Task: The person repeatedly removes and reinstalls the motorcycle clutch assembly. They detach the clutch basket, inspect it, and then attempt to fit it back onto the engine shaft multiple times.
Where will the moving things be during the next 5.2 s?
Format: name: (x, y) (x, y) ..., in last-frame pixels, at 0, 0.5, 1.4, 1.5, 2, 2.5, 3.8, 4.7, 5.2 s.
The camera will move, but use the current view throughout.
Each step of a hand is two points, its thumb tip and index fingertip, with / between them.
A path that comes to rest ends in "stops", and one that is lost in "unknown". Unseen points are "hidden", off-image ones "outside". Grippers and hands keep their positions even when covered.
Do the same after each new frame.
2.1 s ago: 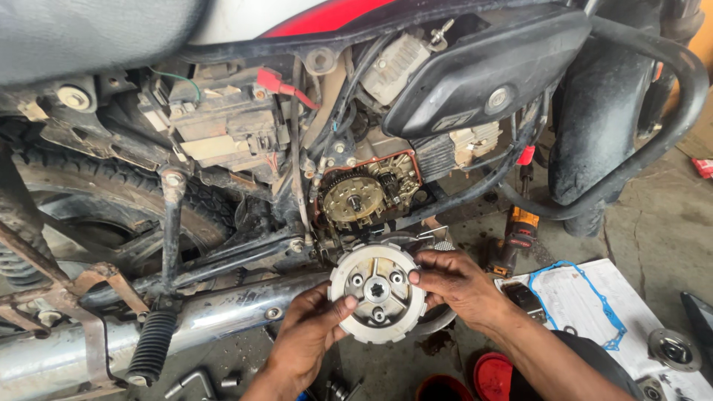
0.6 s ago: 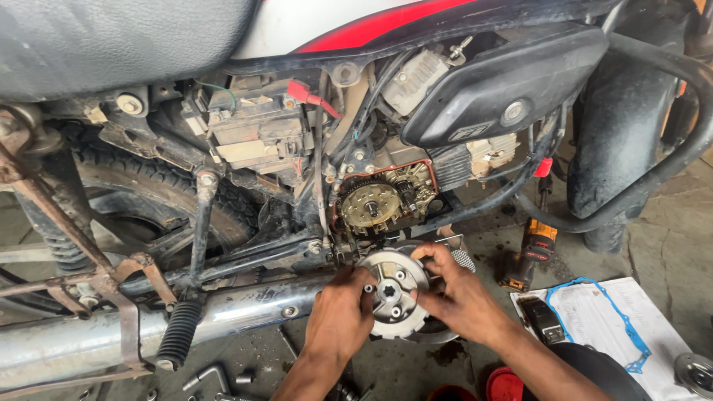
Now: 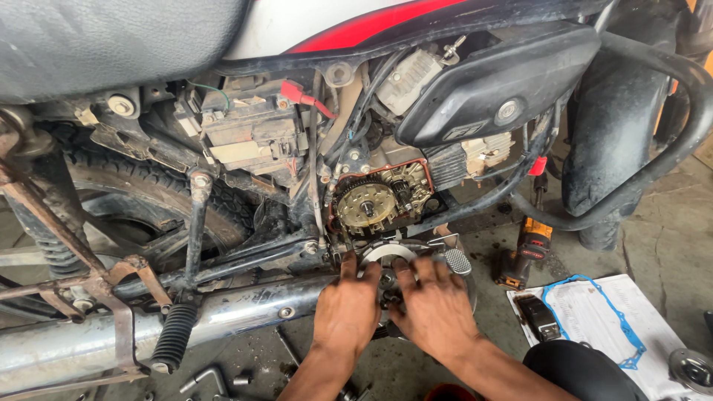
silver clutch hub and plate assembly: (388, 278) (385, 254) (388, 227) (388, 225) (385, 221) stops
left hand: (365, 305)/(372, 267) (357, 279)/(365, 252) (374, 248)/(376, 232) (376, 245)/(377, 234) (376, 236)/(374, 228) (377, 232)/(374, 228) (382, 242)/(379, 235) stops
right hand: (398, 312)/(398, 258) (392, 289)/(399, 242) (399, 246)/(401, 217) (399, 245)/(400, 216) (403, 238)/(394, 210) (409, 236)/(393, 209) (401, 232)/(396, 208) stops

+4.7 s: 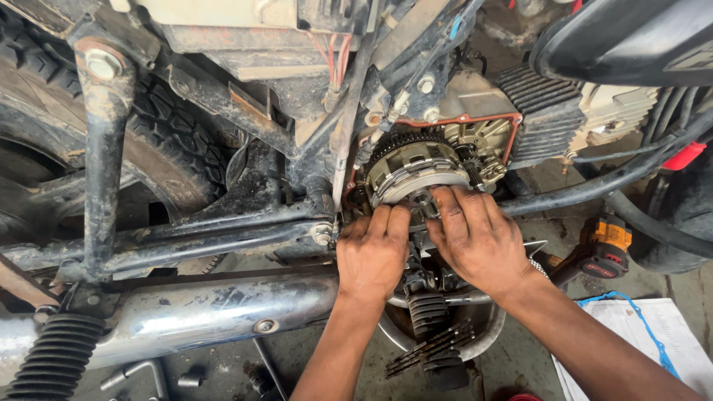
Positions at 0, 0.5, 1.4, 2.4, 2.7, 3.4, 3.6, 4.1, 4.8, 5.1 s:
left hand: (397, 232)/(400, 215) (397, 230)/(400, 211) (397, 215)/(397, 212) (395, 221)/(394, 221) (389, 217)/(392, 216) (392, 221)/(393, 218) stops

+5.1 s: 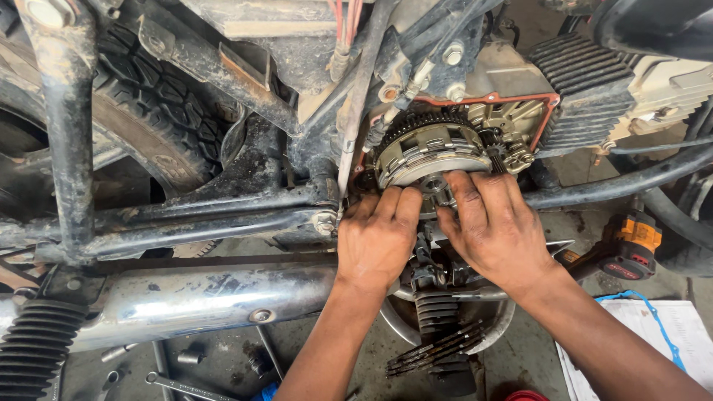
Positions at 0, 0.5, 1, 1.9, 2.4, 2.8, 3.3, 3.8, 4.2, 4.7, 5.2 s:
silver clutch hub and plate assembly: (433, 178) (434, 178) (433, 177) (429, 184) (429, 182) (430, 182) (428, 184) (430, 182) (425, 179) (418, 180) (419, 183)
left hand: (405, 207)/(407, 202) (407, 211)/(410, 201) (405, 213)/(408, 203) (402, 203)/(402, 201) (403, 205)/(403, 201) (395, 207)/(401, 205) (400, 209)/(397, 209) (397, 215)/(400, 208) (401, 208)/(401, 198) (396, 206)/(391, 209) (391, 212)/(390, 213)
right hand: (447, 210)/(451, 171) (447, 210)/(451, 171) (446, 206)/(447, 171) (438, 214)/(452, 198) (433, 202)/(449, 207) (433, 207)/(448, 211) (436, 207)/(448, 211) (435, 204)/(448, 207) (431, 204)/(444, 206) (429, 201)/(441, 205) (422, 203)/(433, 201)

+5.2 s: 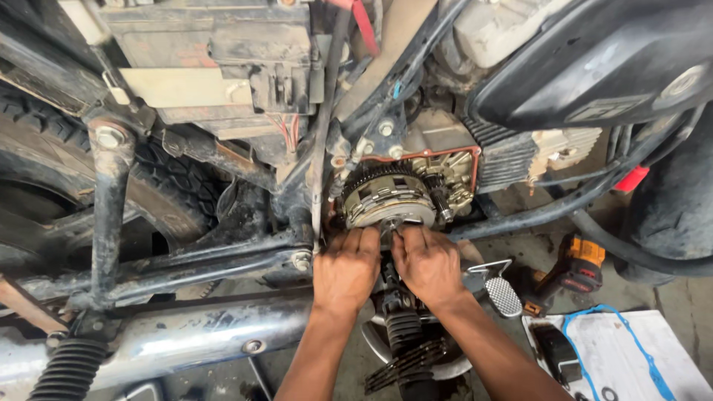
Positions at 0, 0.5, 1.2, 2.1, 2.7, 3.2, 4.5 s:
left hand: (370, 247)/(368, 248) (366, 244)/(367, 242) (362, 242)/(365, 238) (369, 243)/(372, 239) (370, 252)/(371, 248) (359, 249)/(363, 245) (355, 246)/(355, 242)
right hand: (397, 237)/(406, 235) (396, 239)/(406, 241) (398, 230)/(407, 223) (407, 212)/(404, 220) (402, 219)/(396, 225) (397, 215)/(390, 229) (382, 218)/(381, 227)

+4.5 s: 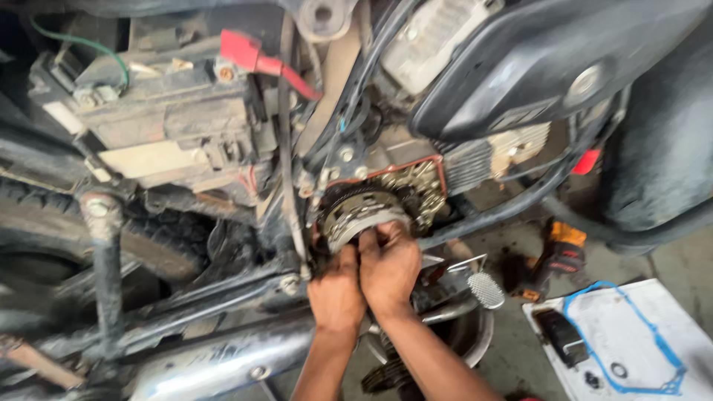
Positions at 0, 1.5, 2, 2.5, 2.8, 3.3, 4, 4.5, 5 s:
silver clutch hub and plate assembly: (368, 229) (375, 227) (377, 226) (373, 225) (371, 225) (371, 231) (388, 232) stops
left hand: (349, 262)/(348, 257) (355, 251)/(356, 250) (357, 256)/(357, 254) (350, 252)/(352, 249) (355, 250)/(354, 244) (350, 261)/(351, 259) (368, 259)/(367, 253) (368, 256)/(368, 251) (362, 253)/(364, 251)
right hand: (370, 232)/(370, 240) (394, 227)/(388, 231) (397, 223)/(393, 229) (389, 219)/(381, 226) (384, 226)/(389, 228) (377, 224)/(377, 233) (398, 253)/(408, 245) (393, 244)/(400, 242) (391, 250)/(401, 247)

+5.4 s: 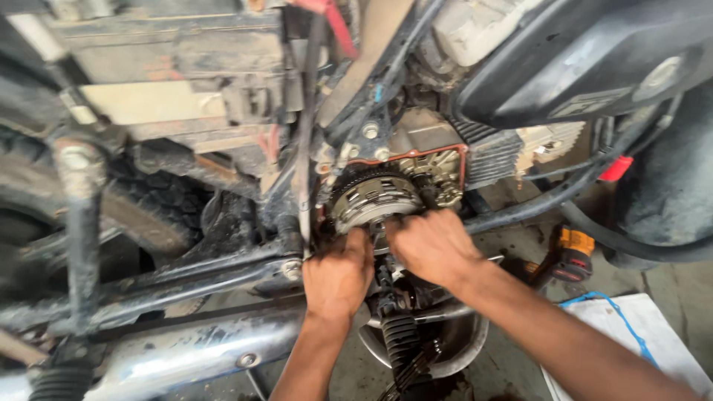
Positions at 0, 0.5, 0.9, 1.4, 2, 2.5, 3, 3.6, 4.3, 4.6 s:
left hand: (365, 240)/(358, 244) (346, 238)/(350, 228) (348, 248)/(352, 243) (358, 252)/(358, 250) (358, 245)/(362, 246) (362, 248)/(365, 245) (361, 246)/(363, 245) (363, 249)/(362, 246) (355, 252)/(358, 249) (360, 248)/(359, 247)
right hand: (403, 242)/(407, 235) (375, 244)/(388, 239) (380, 247)/(393, 246) (390, 230)/(393, 231) (401, 217)/(399, 225) (401, 217)/(402, 222) (394, 220)/(394, 224) (398, 221)/(400, 227) (399, 222)/(396, 227) (393, 217)/(392, 222)

